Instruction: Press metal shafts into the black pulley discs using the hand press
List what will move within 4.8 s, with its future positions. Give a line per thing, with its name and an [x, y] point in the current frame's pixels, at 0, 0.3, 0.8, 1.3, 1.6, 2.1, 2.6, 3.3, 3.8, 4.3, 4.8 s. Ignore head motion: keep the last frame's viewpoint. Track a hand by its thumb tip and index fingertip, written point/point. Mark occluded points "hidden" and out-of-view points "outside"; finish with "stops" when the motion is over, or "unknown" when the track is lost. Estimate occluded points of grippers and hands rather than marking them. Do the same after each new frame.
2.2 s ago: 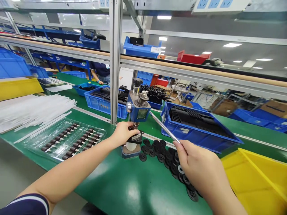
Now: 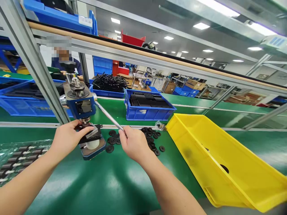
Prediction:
steel press lever with red knob: [114, 121] [114, 122] [127, 94] [105, 85] stops
shaft rotor with black pulley: [83, 126] [84, 127] [95, 151] [114, 153] [113, 154] [111, 153] [109, 154] [112, 152] stops
left hand: [93, 127]/[89, 125] [93, 127]/[89, 124] [100, 151]/[98, 144] [111, 158]/[111, 152] [113, 158]/[114, 154] [112, 156]/[113, 151] [111, 156]/[110, 152] [110, 155]/[114, 150] [110, 154]/[114, 151] [110, 152]/[114, 152] [109, 151]/[113, 152]
right hand: [121, 132]/[124, 136] [121, 132]/[124, 137] [143, 124]/[159, 100] [110, 157]/[111, 152] [108, 160]/[111, 150] [108, 159]/[110, 149] [108, 159]/[109, 148] [117, 151]/[115, 152] stops

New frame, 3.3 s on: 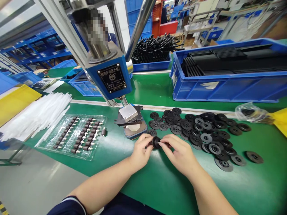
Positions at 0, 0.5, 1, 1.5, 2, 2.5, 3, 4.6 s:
right hand: [163, 143]/[160, 144] [164, 143]/[161, 142] [163, 146]/[160, 145] [163, 145]/[160, 144] [161, 146]/[159, 147] [162, 146]/[160, 148] [166, 145]/[162, 147] [157, 148]/[156, 138]

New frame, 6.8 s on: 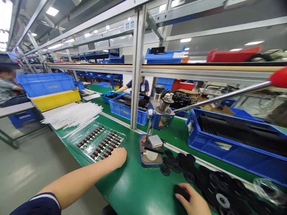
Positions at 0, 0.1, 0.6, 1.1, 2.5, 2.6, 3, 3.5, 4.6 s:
dark cylindrical rotor with metal shaft: hidden hidden [163, 177] [163, 176] [161, 171] [160, 171] [160, 172] [161, 172] [165, 175]
black pulley disc: hidden [175, 182] [175, 177] [167, 174] [161, 173] [161, 173] [162, 174] [162, 176] [163, 182]
black pulley disc with hub: hidden hidden hidden hidden [174, 180] [177, 179] [178, 183] [178, 180] [165, 185]
left hand: [125, 156]/[124, 154] [127, 160]/[126, 157] [167, 185]/[164, 179] [166, 185]/[165, 179] [165, 180]/[161, 176] [165, 180]/[161, 176] [166, 181]/[161, 177] [167, 184]/[162, 178] [163, 185]/[170, 182]

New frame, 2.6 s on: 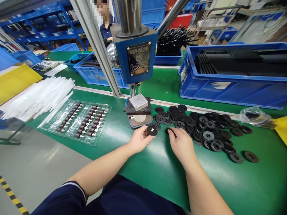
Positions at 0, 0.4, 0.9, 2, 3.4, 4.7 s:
dark cylindrical rotor with metal shaft: [148, 132] [149, 133] [148, 134] [149, 138] [152, 135] [131, 89]
black pulley disc: [152, 131] [152, 131] [153, 134] [154, 139] [157, 134] hidden
black pulley disc with hub: [169, 130] [170, 133] [170, 132] [156, 140] [158, 135] hidden
left hand: [156, 136]/[152, 133] [157, 137]/[153, 133] [158, 139]/[153, 134] [154, 140]/[161, 136] [158, 140]/[154, 134] [143, 94]/[141, 90]
right hand: [169, 131]/[168, 128] [166, 133]/[170, 127] [165, 133]/[169, 127] [158, 144]/[156, 134] [167, 131]/[163, 130] [165, 129]/[164, 128]

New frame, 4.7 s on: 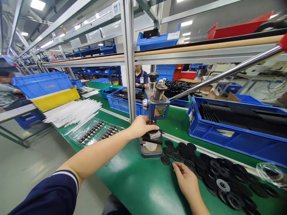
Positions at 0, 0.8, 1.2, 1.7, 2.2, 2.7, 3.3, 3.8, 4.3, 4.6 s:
steel press lever with red knob: [233, 71] [233, 71] [222, 91] [210, 113] [200, 130] [197, 131] [195, 129] [190, 132] [188, 132] [186, 132]
dark cylindrical rotor with metal shaft: [150, 122] [152, 125] [151, 125] [150, 125] [150, 127] [150, 126] [150, 126] [150, 127] stops
left hand: [158, 128]/[156, 125] [158, 129]/[156, 128] [158, 130]/[156, 128] [158, 129]/[156, 129] stops

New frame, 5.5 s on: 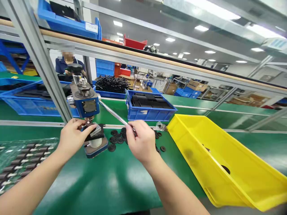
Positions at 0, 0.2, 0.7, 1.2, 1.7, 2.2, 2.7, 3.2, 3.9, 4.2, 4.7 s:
steel press lever with red knob: [117, 117] [128, 109] [109, 85] stops
dark cylindrical rotor with metal shaft: [85, 127] [93, 145] [108, 152] [106, 156] [105, 155] [105, 155] [105, 154] [106, 156] [105, 152] [109, 154] hidden
black pulley disc: hidden [102, 143] [111, 151] [111, 154] [109, 153] [109, 154] [109, 154] [110, 156] [109, 151] [113, 152] [159, 135]
black pulley disc with hub: hidden [105, 143] [113, 150] [112, 154] [110, 153] [111, 154] [111, 154] [112, 155] [110, 150] [114, 152] [159, 135]
left hand: [95, 125]/[90, 124] [101, 145]/[100, 140] [110, 153]/[109, 151] [113, 157]/[112, 154] [108, 157]/[109, 151] [107, 156]/[110, 152] [109, 156]/[111, 152] [106, 157]/[109, 153] [109, 153]/[111, 150] [110, 157]/[114, 152] [113, 156]/[115, 153]
right hand: [130, 126]/[127, 126] [140, 115]/[142, 105] [111, 155]/[112, 148] [109, 159]/[112, 151] [109, 159]/[110, 151] [113, 156]/[112, 152] [114, 155]/[112, 152] [114, 156]/[113, 155] [113, 153]/[113, 153] [110, 158]/[112, 147] [154, 137]/[158, 133]

